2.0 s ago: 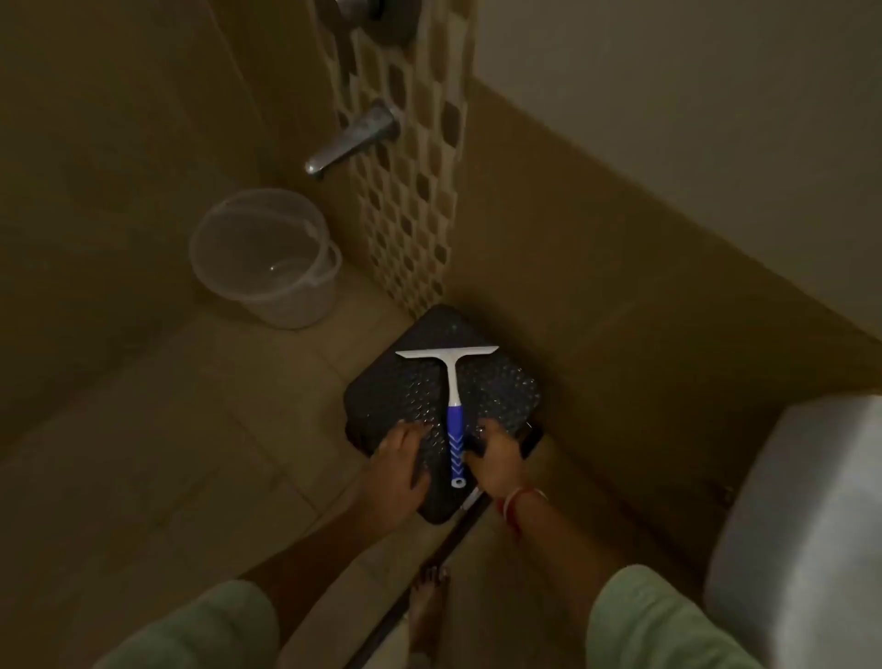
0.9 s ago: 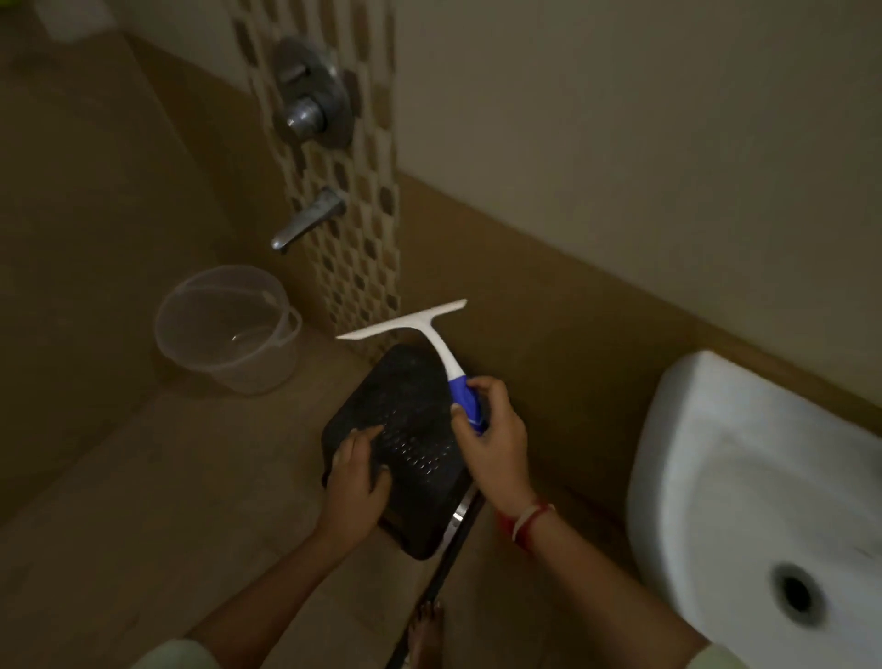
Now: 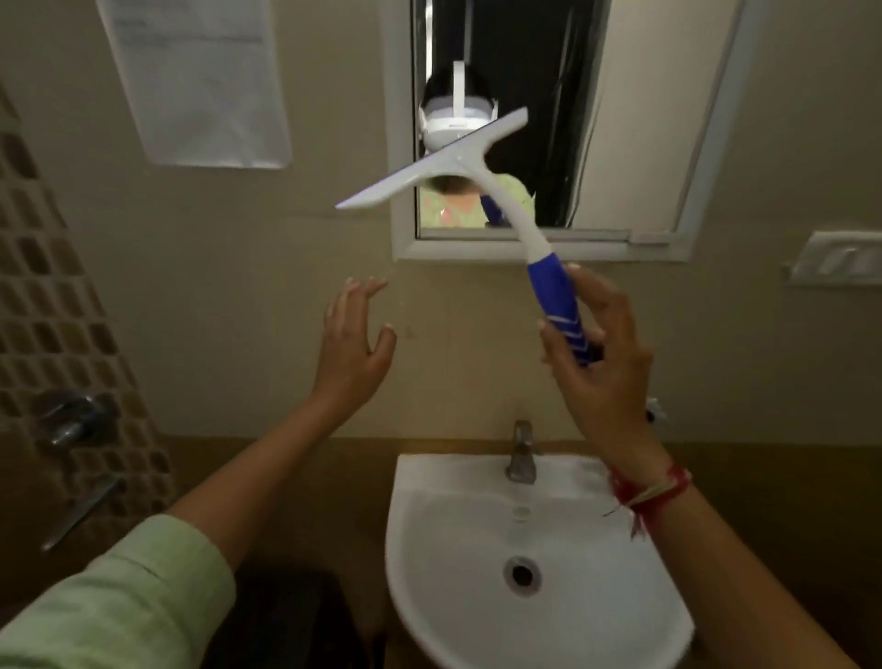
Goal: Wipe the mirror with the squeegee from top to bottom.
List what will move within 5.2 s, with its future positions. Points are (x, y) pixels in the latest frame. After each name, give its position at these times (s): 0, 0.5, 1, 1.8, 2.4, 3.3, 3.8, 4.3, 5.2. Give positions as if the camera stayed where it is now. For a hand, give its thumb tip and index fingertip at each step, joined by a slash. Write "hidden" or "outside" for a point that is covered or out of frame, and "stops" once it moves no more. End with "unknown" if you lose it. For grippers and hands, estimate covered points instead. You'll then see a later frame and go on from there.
white squeegee with blue handle: (528, 234) outside outside outside outside outside outside outside (524, 11)
left hand: (385, 326)/(380, 283) (409, 86)/(394, 27) (393, 31)/outside (394, 38)/outside (394, 45)/outside (396, 35)/outside stops
right hand: (541, 321)/(573, 265) (575, 114)/(630, 47) outside outside outside outside (507, 4)/outside (507, 43)/outside (496, 117)/(528, 58)

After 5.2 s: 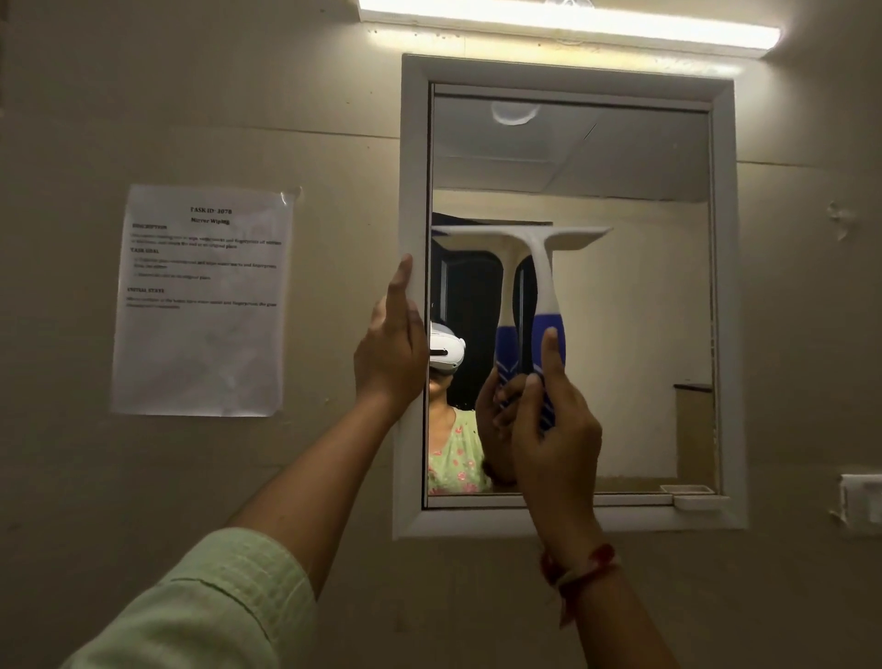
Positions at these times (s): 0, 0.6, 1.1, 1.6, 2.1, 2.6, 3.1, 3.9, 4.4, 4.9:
white squeegee with blue handle: (544, 292) (536, 293) (534, 294) (547, 328) (540, 349) (542, 355) (536, 393) (532, 483) (532, 512) (531, 525)
right hand: (525, 381)/(554, 331) (515, 380)/(547, 329) (503, 377)/(539, 331) (534, 427)/(567, 372) (521, 450)/(556, 396) (525, 454)/(557, 400) (505, 490)/(530, 442) (509, 583)/(523, 533) (504, 613)/(525, 560) (510, 624)/(529, 570)

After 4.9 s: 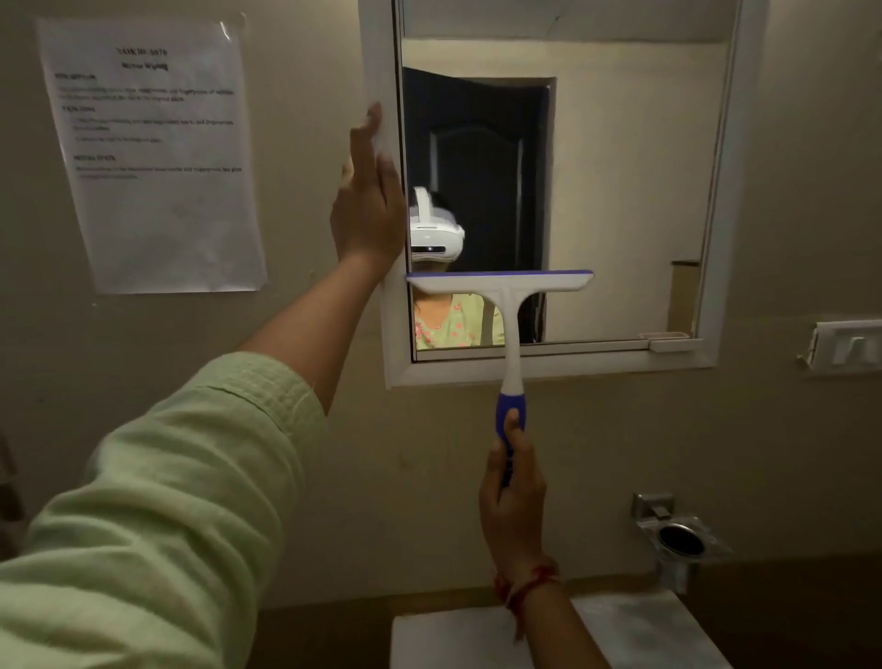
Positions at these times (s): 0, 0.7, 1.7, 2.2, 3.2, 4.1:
white squeegee with blue handle: (511, 367) (520, 334) (509, 379) (517, 393) (515, 427) outside
right hand: (491, 444)/(508, 403) (505, 417)/(523, 378) (490, 460)/(505, 418) (501, 476)/(515, 433) (501, 508)/(511, 469) (634, 75)/(669, 15)

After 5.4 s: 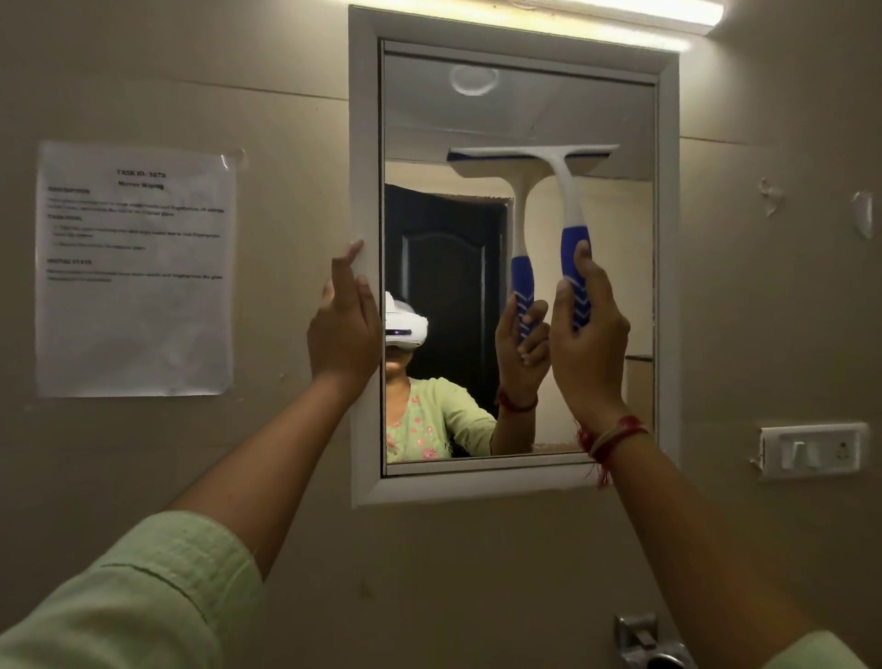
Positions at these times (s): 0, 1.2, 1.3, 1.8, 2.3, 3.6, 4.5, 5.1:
white squeegee with blue handle: (572, 208) (573, 250) (570, 273) (573, 313) (571, 333) (577, 410) (582, 501) (591, 519)
right hand: (559, 284)/(580, 246) (558, 326)/(584, 291) (557, 349)/(577, 317) (561, 393)/(579, 356) (560, 414)/(576, 378) (562, 496)/(577, 457) (572, 600)/(587, 545) (576, 619)/(592, 571)

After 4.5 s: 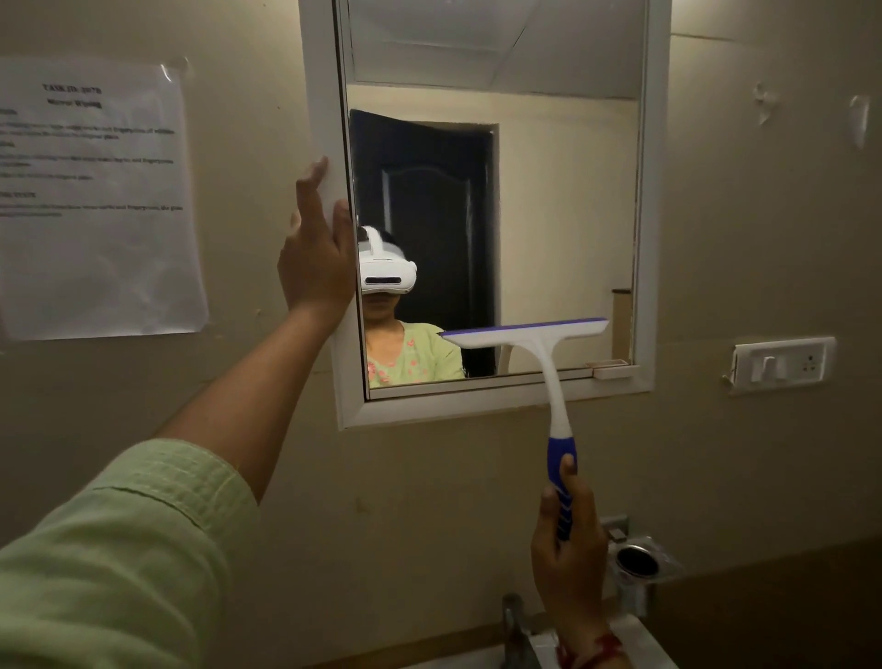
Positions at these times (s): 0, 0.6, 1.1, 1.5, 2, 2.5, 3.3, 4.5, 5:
white squeegee with blue handle: (557, 411) (566, 427) (570, 434) (567, 442) (559, 432) (565, 456) (589, 161) (606, 28) (609, 55)
right hand: (545, 495)/(561, 450) (550, 514)/(565, 472) (557, 519)/(580, 477) (555, 529)/(579, 484) (545, 520)/(566, 475) (553, 551)/(568, 507) (582, 251)/(605, 207) (593, 115)/(617, 79) (597, 140)/(619, 100)

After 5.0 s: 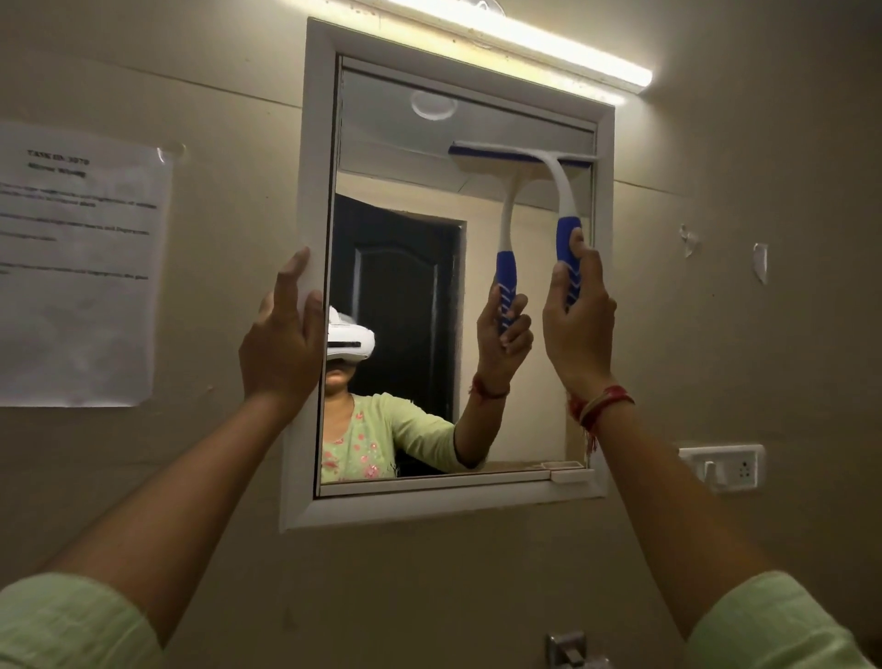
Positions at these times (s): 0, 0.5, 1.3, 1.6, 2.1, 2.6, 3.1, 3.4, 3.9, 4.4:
white squeegee with blue handle: (566, 200) (562, 229) (564, 245) (562, 303) (561, 321) (563, 329) (564, 356) (565, 318) (564, 332) (568, 337)
right hand: (556, 265)/(574, 235) (550, 296)/(571, 266) (553, 310)/(573, 281) (552, 371)/(569, 337) (547, 393)/(566, 358) (551, 401)/(570, 366) (551, 431)/(569, 394) (556, 387)/(574, 357) (555, 404)/(574, 371) (560, 410)/(577, 376)

